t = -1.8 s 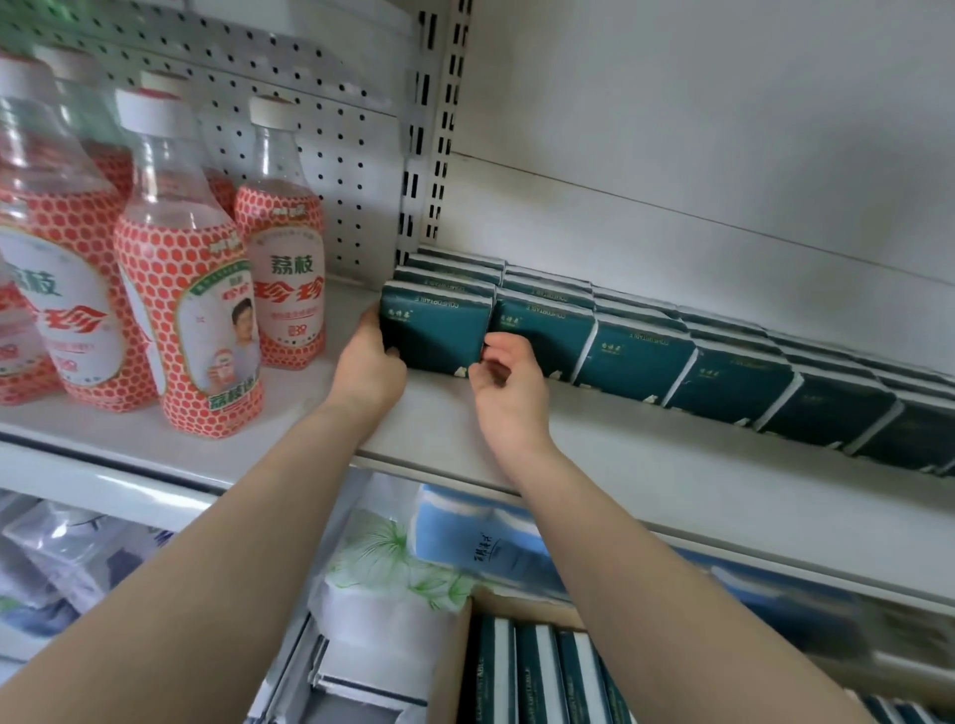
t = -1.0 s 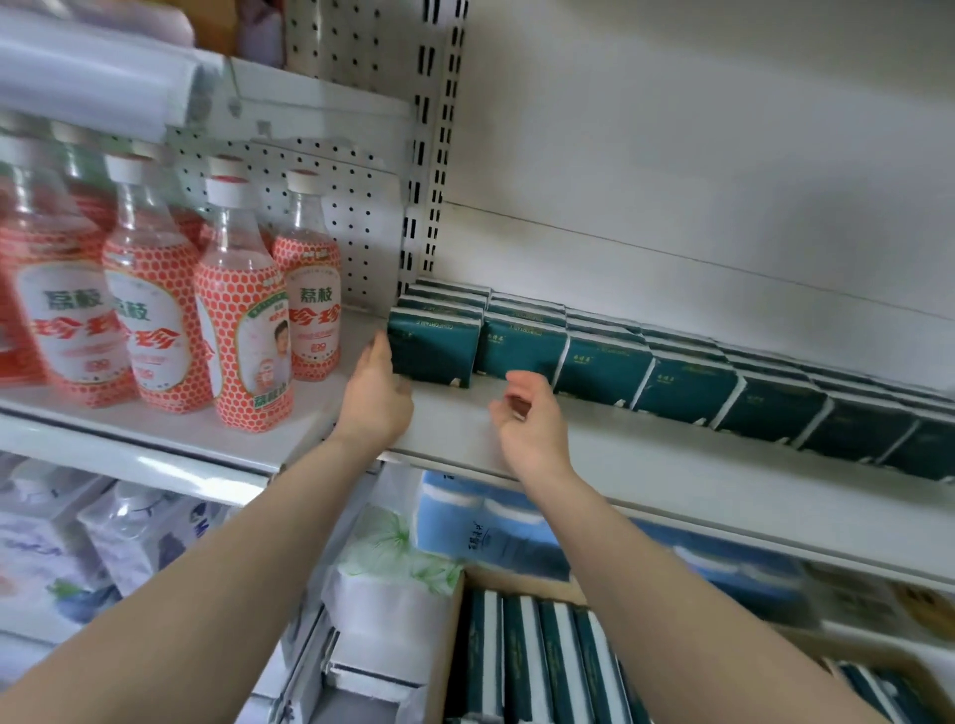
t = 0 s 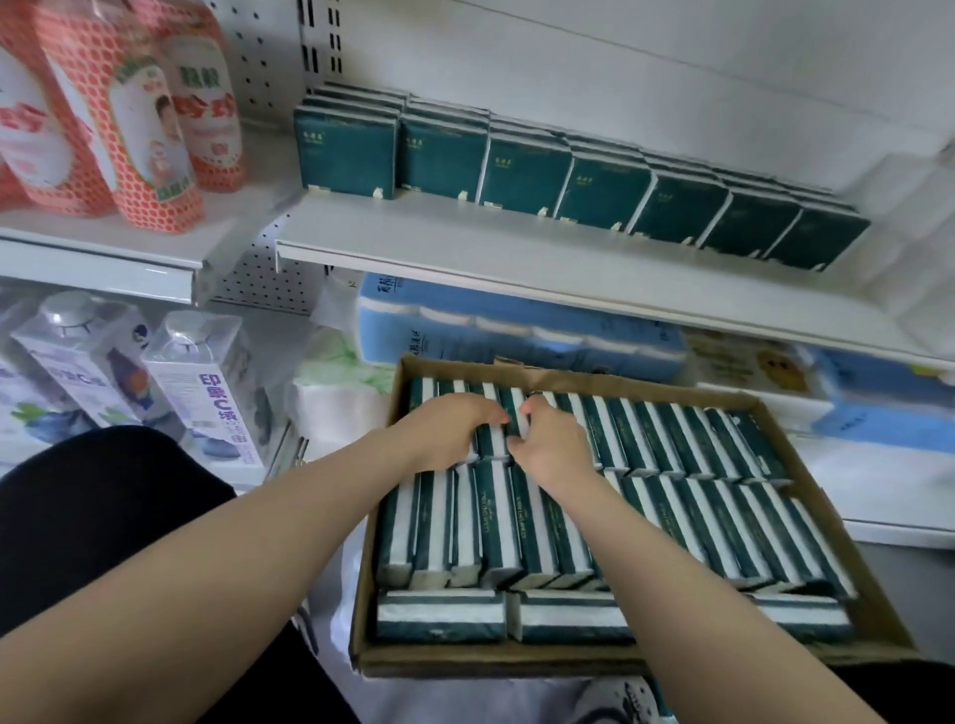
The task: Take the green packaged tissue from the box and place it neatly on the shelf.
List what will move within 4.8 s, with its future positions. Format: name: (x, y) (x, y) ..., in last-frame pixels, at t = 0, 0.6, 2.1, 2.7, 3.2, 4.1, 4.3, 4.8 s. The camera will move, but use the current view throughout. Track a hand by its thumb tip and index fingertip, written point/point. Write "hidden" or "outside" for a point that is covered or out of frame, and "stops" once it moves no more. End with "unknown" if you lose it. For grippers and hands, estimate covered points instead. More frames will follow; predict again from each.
green tissue pack: (504, 418) (532, 384) (439, 175) stops
green tissue pack: (482, 411) (482, 411) (482, 411) (482, 411) (482, 411) (491, 416) (510, 409) (538, 355)
left hand: (455, 433)/(501, 416) (500, 378)/(500, 344) (408, 204)/(387, 158) (417, 213)/(396, 166) (494, 286)/(511, 277) (464, 402)/(499, 367) (473, 406)/(485, 357) (500, 360)/(499, 352)
right hand: (513, 433)/(525, 415) (557, 371)/(552, 353) (468, 199)/(489, 182) (476, 202)/(490, 179) (566, 292)/(570, 274) (497, 437)/(511, 399) (529, 407)/(534, 382) (587, 329)/(593, 315)

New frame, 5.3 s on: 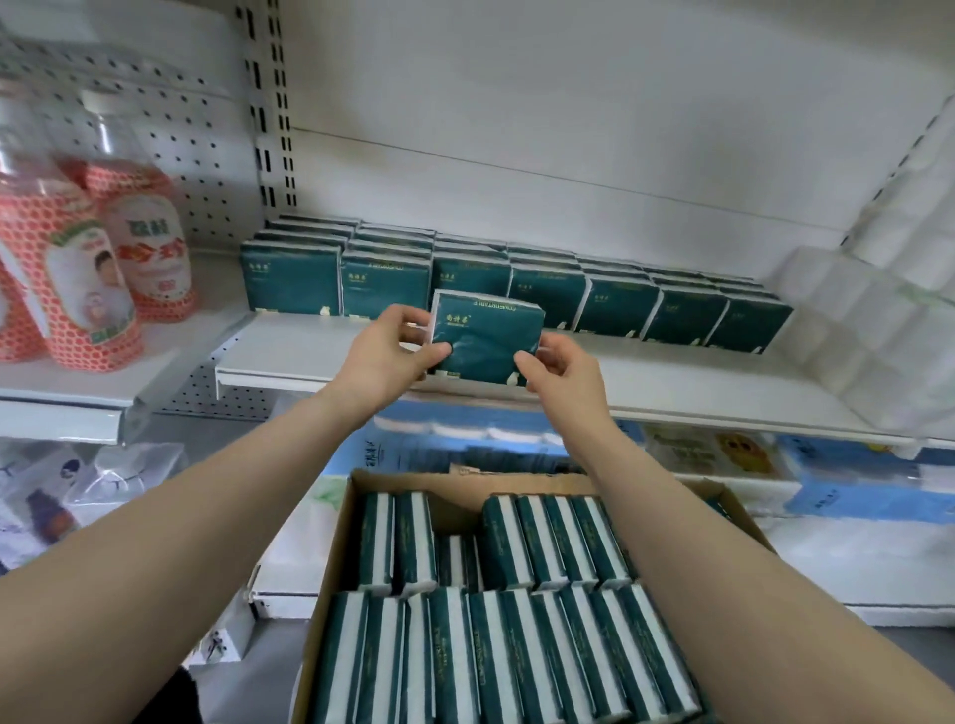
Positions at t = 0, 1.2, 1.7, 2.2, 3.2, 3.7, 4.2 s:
green tissue pack: (483, 339) (472, 300) stops
green tissue pack: (507, 540) (507, 540) (507, 540) (507, 540) (498, 527) (504, 475) (551, 353)
left hand: (446, 342)/(429, 323) (432, 331)/(431, 298) (432, 334)/(432, 300) (467, 385)/(484, 372) (477, 536)/(497, 480) (481, 464)/(477, 425) (519, 353)/(497, 322)
right hand: (519, 351)/(524, 336) (504, 327)/(512, 310) (507, 329)/(512, 311) (565, 391)/(568, 377) (504, 549)/(523, 547) (542, 452)/(559, 440) (583, 345)/(592, 332)

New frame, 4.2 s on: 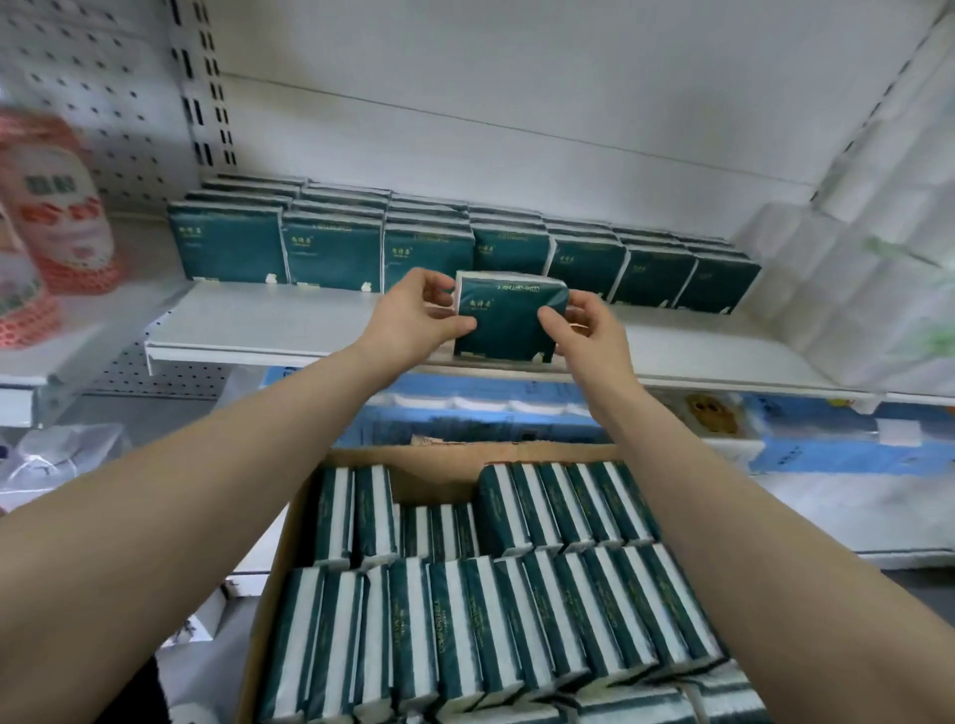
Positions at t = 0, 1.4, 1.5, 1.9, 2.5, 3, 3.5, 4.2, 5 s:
green tissue pack: (507, 316) (514, 272) stops
green tissue pack: (504, 508) (504, 508) (504, 508) (504, 508) (504, 508) (493, 507) (497, 475) (581, 324) (604, 289)
left hand: (474, 317)/(451, 284) (477, 300)/(471, 263) (478, 300)/(471, 264) (483, 301)/(480, 272) (465, 492)/(475, 473) (462, 524)/(470, 481) (463, 482)/(461, 437) (543, 332)/(526, 310) (566, 310)/(561, 280)
right hand: (541, 306)/(553, 294) (542, 296)/(547, 273) (542, 296)/(544, 272) (569, 313)/(576, 284) (500, 491)/(516, 483) (491, 526)/(523, 515) (522, 472)/(518, 452) (610, 327)/(621, 316) (625, 298)/(645, 286)

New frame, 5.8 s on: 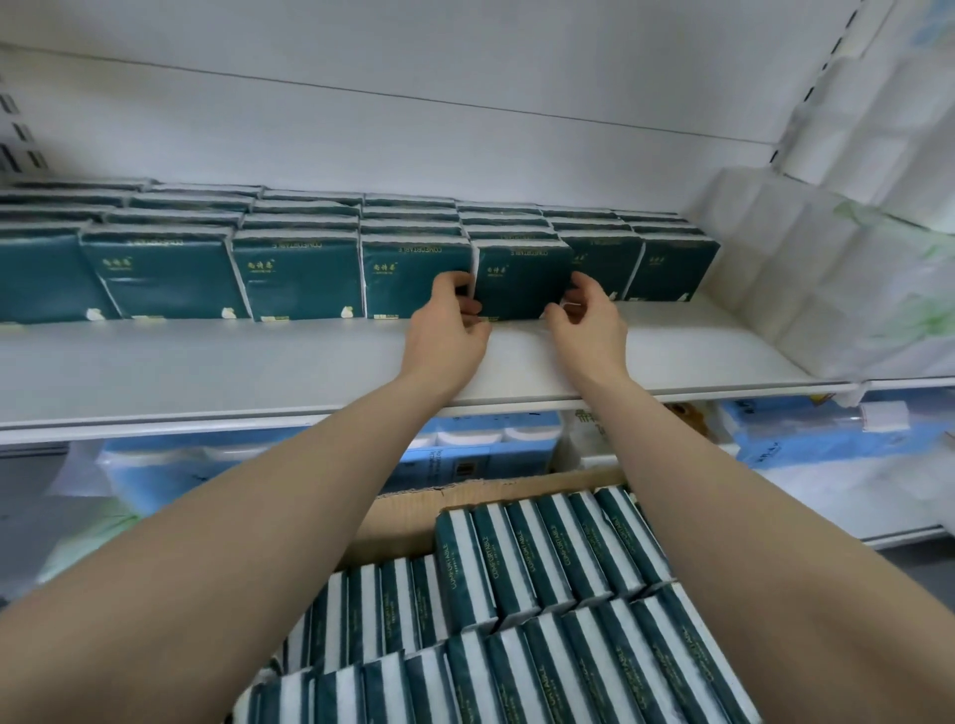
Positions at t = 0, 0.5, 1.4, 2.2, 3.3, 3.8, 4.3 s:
green tissue pack: (466, 569) (466, 569) (451, 561) (496, 448) (635, 289) (615, 289) (611, 282)
left hand: (484, 320)/(467, 279) (447, 412)/(467, 389) (415, 593)/(424, 548) (454, 463)/(430, 415) (588, 306)/(584, 272) (572, 315)/(566, 280) (574, 318)/(566, 281)
right hand: (553, 303)/(575, 271) (554, 400)/(561, 380) (452, 584)/(487, 560) (538, 458)/(557, 434) (669, 296)/(674, 282) (646, 307)/(662, 290) (637, 310)/(649, 278)

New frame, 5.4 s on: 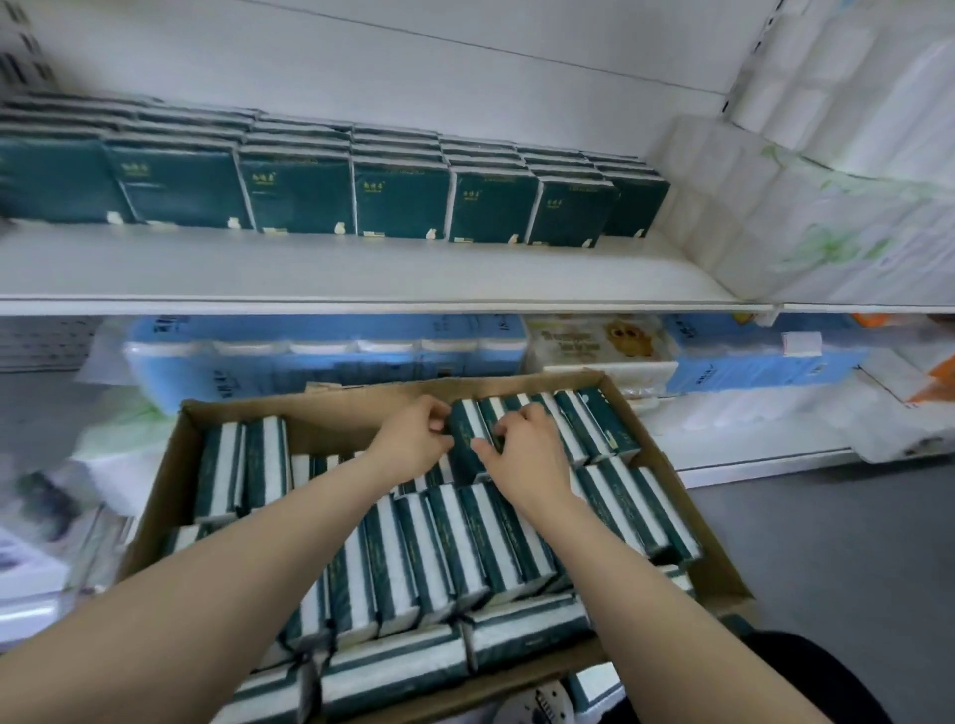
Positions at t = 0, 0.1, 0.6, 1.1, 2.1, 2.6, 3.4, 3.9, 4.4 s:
green tissue pack: (469, 433) (467, 435) (459, 425) (506, 348) (662, 227) (647, 218) stops
left hand: (452, 439)/(447, 415) (453, 448)/(445, 421) (433, 434)/(420, 375) (468, 349)/(458, 315) (630, 246)/(632, 209) (624, 256)/(615, 205) (600, 260)/(615, 220) (496, 368)/(516, 353) (477, 453)/(481, 417)
right hand: (475, 435)/(498, 431) (468, 443)/(497, 440) (474, 430)/(488, 416) (533, 351)/(549, 342) (678, 233)/(692, 231) (651, 237)/(665, 228) (650, 262)/(653, 232) (541, 387)/(545, 366) (483, 450)/(522, 443)

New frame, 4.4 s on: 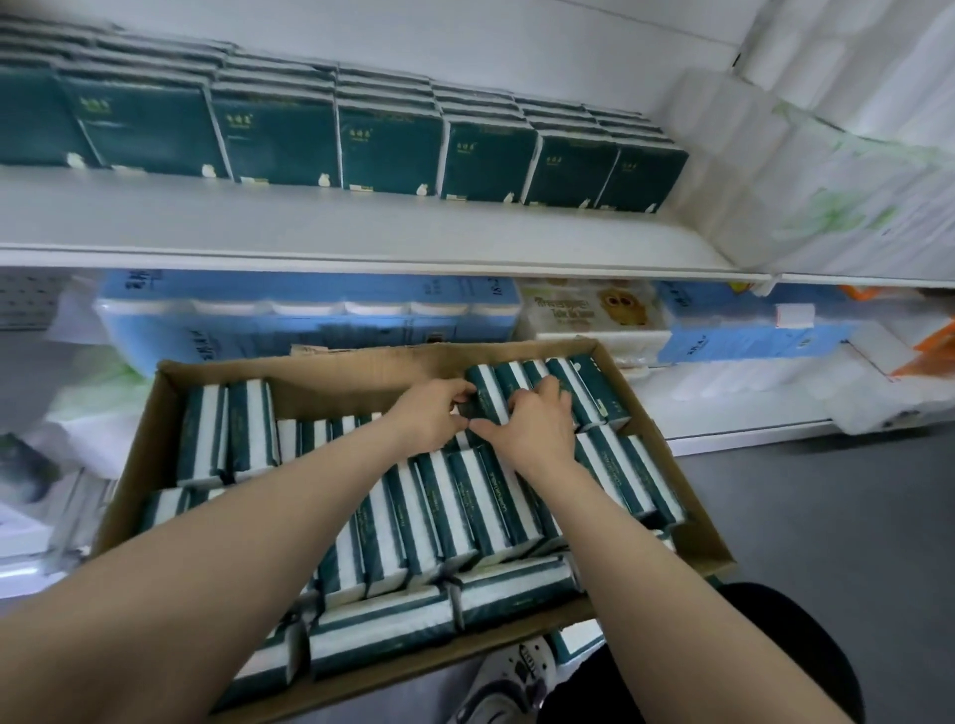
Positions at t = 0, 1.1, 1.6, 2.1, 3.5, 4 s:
green tissue pack: (486, 394) (356, 246) (76, 133) outside outside outside
left hand: (467, 420)/(471, 384) (290, 262)/(285, 222) outside outside (157, 326)/(180, 303) (212, 425)/(246, 385)
right hand: (472, 417)/(512, 410) (386, 243)/(425, 221) (150, 162)/(159, 133) (58, 148)/(70, 122) (228, 295)/(223, 274) (218, 459)/(291, 420)

